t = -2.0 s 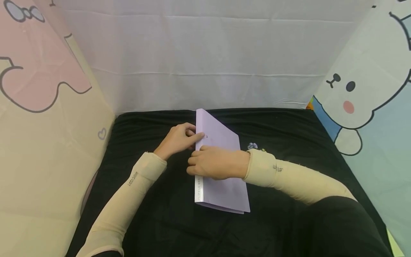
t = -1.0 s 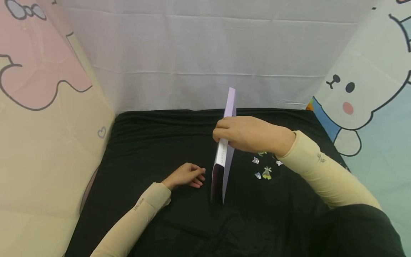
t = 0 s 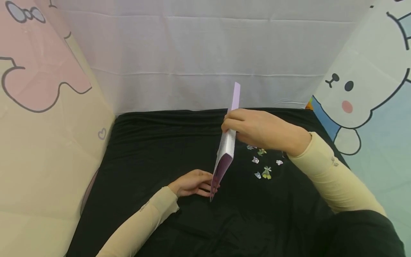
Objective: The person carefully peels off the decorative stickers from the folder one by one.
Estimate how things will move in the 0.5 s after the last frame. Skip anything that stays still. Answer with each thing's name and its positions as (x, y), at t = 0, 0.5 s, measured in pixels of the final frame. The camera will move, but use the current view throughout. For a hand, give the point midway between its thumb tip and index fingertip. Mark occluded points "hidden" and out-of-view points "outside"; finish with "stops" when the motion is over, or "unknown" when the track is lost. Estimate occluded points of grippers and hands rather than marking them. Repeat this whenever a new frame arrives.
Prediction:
left hand: (215, 179) (190, 167)
right hand: (231, 133) (246, 135)

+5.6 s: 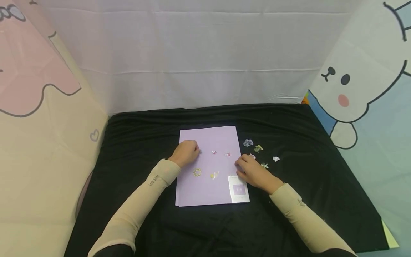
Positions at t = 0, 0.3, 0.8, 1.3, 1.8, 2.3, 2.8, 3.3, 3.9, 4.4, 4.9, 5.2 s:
small round gray sticker: (200, 151) (185, 152) (159, 157) stops
pink and red sticker: (228, 154) (228, 154) (228, 154) (228, 154) (228, 154) (228, 154) (228, 154) (231, 156) (194, 158) (159, 167) stops
left hand: (196, 151) (181, 152) (154, 157) (156, 156) (179, 152) (209, 152) (224, 155) (226, 156) (190, 159) (147, 169) (149, 167) (160, 165)

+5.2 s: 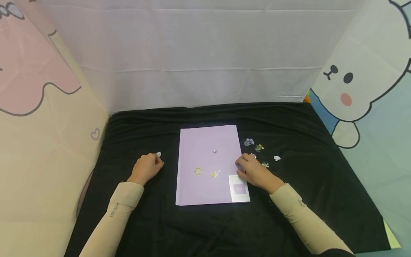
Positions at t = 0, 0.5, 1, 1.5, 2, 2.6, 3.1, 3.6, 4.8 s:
left hand: (160, 164) (193, 168) (194, 169) (195, 170) (194, 172) (194, 171) (166, 178) (152, 178) (195, 168)

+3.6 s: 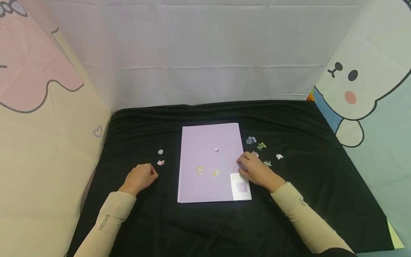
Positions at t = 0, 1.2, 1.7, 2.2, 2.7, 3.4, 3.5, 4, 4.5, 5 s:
green wreath sticker: (200, 170) (200, 170) (202, 170) (198, 169) (167, 174) (159, 175) stops
left hand: (153, 176) (196, 166) (197, 168) (192, 169) (161, 178) (149, 175) (152, 172) (180, 158) (204, 149) (214, 149)

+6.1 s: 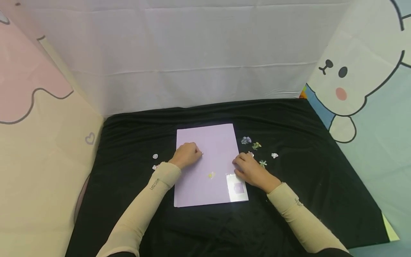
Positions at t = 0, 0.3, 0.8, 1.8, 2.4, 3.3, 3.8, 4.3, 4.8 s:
small pink and white sticker: (202, 154) (181, 157) (173, 159) stops
yellow-green bouquet sticker: (212, 175) (212, 175) (212, 175) (212, 175) (212, 175) (212, 175) (213, 174) (184, 174) (167, 175)
left hand: (198, 155) (178, 159) (154, 163) (193, 165) (209, 175) (204, 175) (207, 177) (177, 175) (153, 176)

